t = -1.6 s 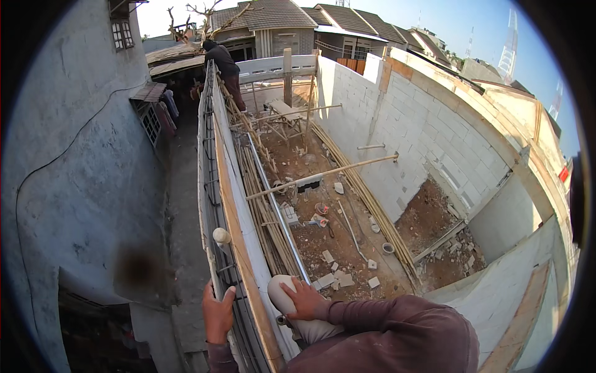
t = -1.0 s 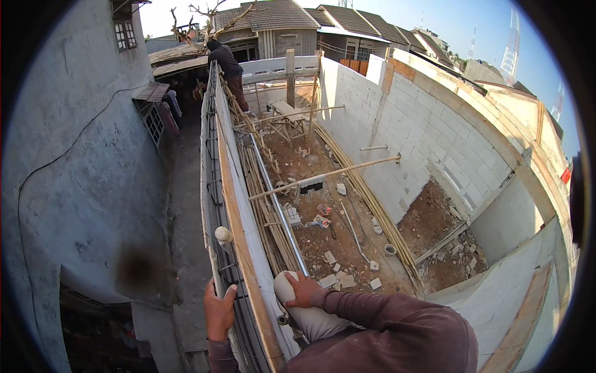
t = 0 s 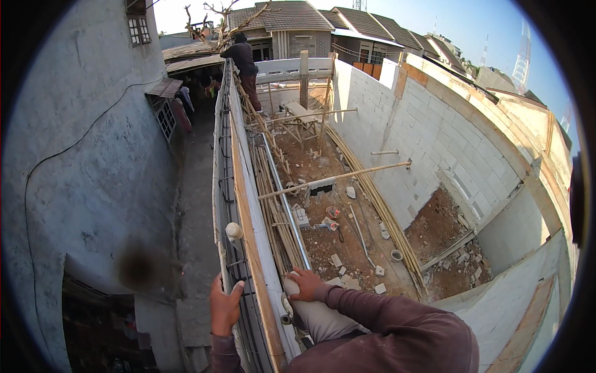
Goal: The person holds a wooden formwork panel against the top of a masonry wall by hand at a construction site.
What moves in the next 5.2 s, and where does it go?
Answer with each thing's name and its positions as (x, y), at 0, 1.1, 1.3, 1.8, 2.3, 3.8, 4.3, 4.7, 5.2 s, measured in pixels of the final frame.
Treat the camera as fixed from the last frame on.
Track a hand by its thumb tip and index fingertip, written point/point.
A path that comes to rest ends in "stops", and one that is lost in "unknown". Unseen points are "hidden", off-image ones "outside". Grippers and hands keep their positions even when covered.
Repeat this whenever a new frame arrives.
long wooden formwork panel: (217, 233) (220, 235) (219, 235) (220, 234) (222, 234) (227, 241) (227, 242) (228, 237) (217, 235)
left hand: (241, 281)/(230, 270) (244, 281)/(230, 270) (244, 280)/(230, 269) (244, 280)/(231, 269) (244, 280)/(230, 269) (256, 272)/(234, 262) (254, 273)/(233, 264) (255, 271)/(233, 260) (240, 282)/(227, 270)
right hand: (289, 296)/(286, 271) (288, 301)/(287, 273) (288, 301)/(287, 273) (290, 300)/(288, 272) (291, 300)/(290, 272) (300, 293)/(297, 264) (300, 294)/(297, 264) (298, 293)/(296, 263) (287, 301)/(286, 273)

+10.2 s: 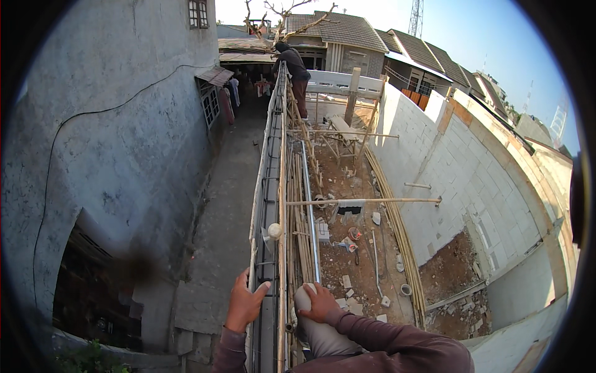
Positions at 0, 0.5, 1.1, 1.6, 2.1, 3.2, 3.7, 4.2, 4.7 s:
right hand: (299, 309)/(306, 282) (299, 310)/(306, 282) (300, 309)/(306, 282) (300, 310)/(307, 282) (300, 310)/(306, 282) (299, 309)/(305, 284) (327, 294)/(315, 293) outside outside

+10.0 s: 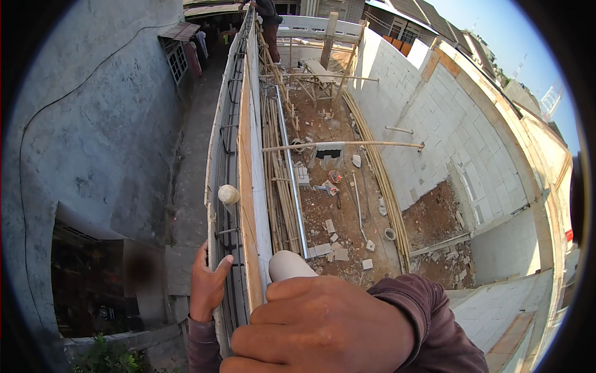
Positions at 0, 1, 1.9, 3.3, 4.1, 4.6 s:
right hand: (249, 370)/(265, 362) (248, 368)/(263, 365) (321, 328)/(333, 321) (299, 308)/(316, 318) stops

